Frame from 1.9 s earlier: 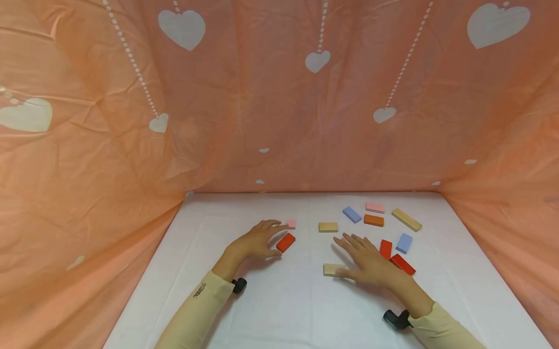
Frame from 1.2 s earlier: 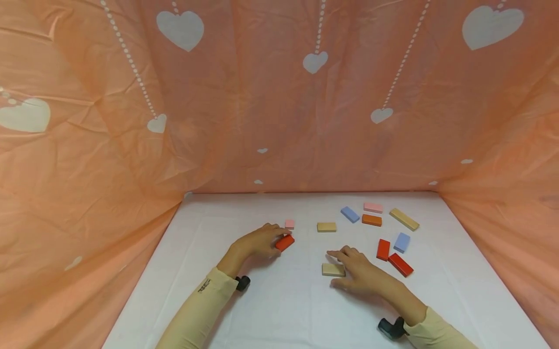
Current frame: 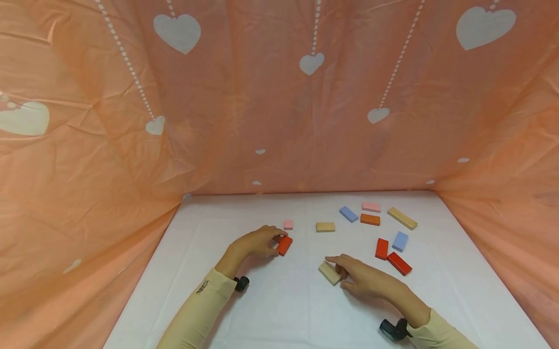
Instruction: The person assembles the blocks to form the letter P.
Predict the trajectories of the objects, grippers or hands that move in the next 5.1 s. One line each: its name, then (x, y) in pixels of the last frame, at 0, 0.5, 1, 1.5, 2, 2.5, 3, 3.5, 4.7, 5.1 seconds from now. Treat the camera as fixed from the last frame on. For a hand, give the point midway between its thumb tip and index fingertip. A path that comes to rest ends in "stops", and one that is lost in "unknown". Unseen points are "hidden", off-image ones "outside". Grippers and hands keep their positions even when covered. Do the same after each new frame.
red rectangular block: (285, 245) (285, 246) (289, 247) (297, 254) (304, 262) (304, 265) (305, 265) (306, 268) stops
plain wooden block: (329, 273) (328, 275) (323, 281) (314, 286) (309, 293) stops
left hand: (278, 247) (279, 248) (283, 250) (292, 256) (297, 264) (298, 267) (297, 264) (298, 267) stops
right hand: (329, 274) (327, 275) (322, 282) (315, 289) (311, 297) (310, 299) (312, 300) (311, 300) (309, 300) (311, 292)

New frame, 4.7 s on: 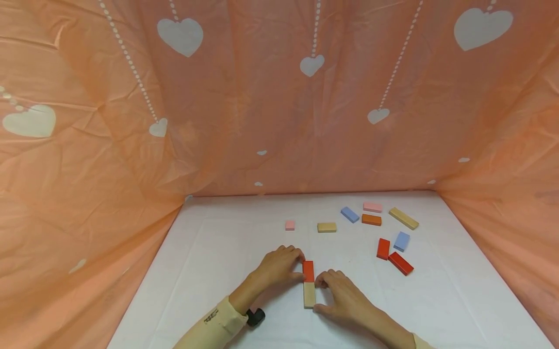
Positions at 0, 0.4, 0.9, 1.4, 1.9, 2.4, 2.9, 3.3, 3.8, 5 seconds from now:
plain wooden block: (327, 227) (327, 227) (327, 227) (327, 227) (326, 227) (325, 230) (323, 231) (322, 233) (316, 240) (307, 249)
left hand: (300, 271) (300, 270) (303, 275) (305, 280) stops
right hand: (311, 300) (313, 292) (324, 260) (325, 233) (321, 227) (321, 230) (321, 233) (320, 235) (316, 242) (307, 252)

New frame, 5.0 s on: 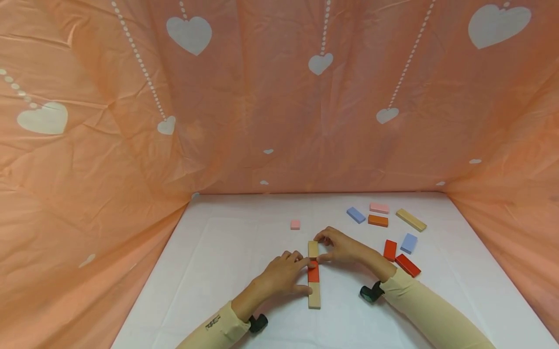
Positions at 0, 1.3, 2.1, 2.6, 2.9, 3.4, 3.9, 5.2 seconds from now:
light blue block: (356, 214) (356, 214) (356, 214) (356, 214) (356, 214) (356, 214) (354, 216) (344, 222)
left hand: (310, 281) (309, 280) (309, 267) stops
right hand: (313, 251) (312, 251) (325, 239) (341, 224) (345, 216) (348, 214) (348, 216) (342, 224)

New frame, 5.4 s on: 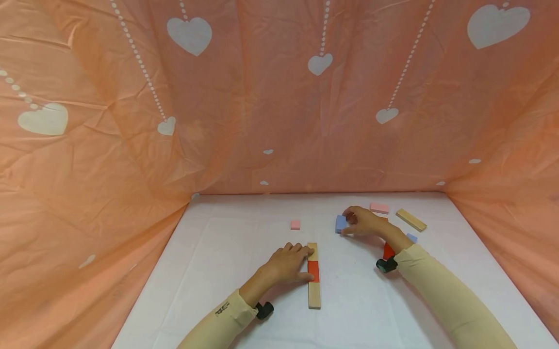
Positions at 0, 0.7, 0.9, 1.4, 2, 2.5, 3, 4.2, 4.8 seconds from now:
light blue block: (341, 224) (326, 229) (322, 229) (315, 231) (312, 233) stops
left hand: (309, 267) (310, 266) (310, 266) (309, 266) (309, 267) (310, 266) (310, 263) (309, 254) (309, 254)
right hand: (339, 226) (324, 230) (320, 230) (313, 232) (310, 235) (310, 235) (310, 233) (363, 219) (393, 211)

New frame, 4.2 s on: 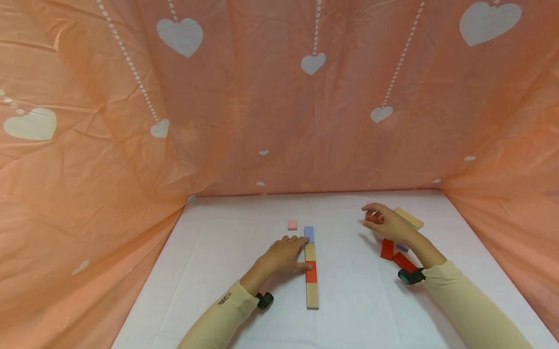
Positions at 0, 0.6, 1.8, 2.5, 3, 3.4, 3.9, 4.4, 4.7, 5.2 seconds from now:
long plain wooden block: (410, 217) (410, 217) (404, 217) (399, 218) (398, 218) (395, 214) (369, 209) (345, 211) (333, 211) (318, 213)
right hand: (360, 218) (390, 209) (398, 216) (397, 219) (396, 220) (392, 214) (366, 211) (342, 212) (330, 212) (315, 213)

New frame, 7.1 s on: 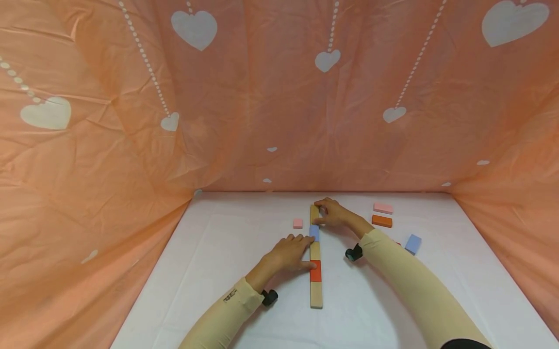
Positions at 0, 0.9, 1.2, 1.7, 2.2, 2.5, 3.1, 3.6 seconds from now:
small pink square block: (298, 223) (298, 223) (298, 223) (298, 223) (306, 213) (315, 210) (322, 208) (323, 209)
right hand: (310, 214) (300, 215) (298, 222) (297, 225) (306, 214) (314, 211) (321, 210) (322, 210)

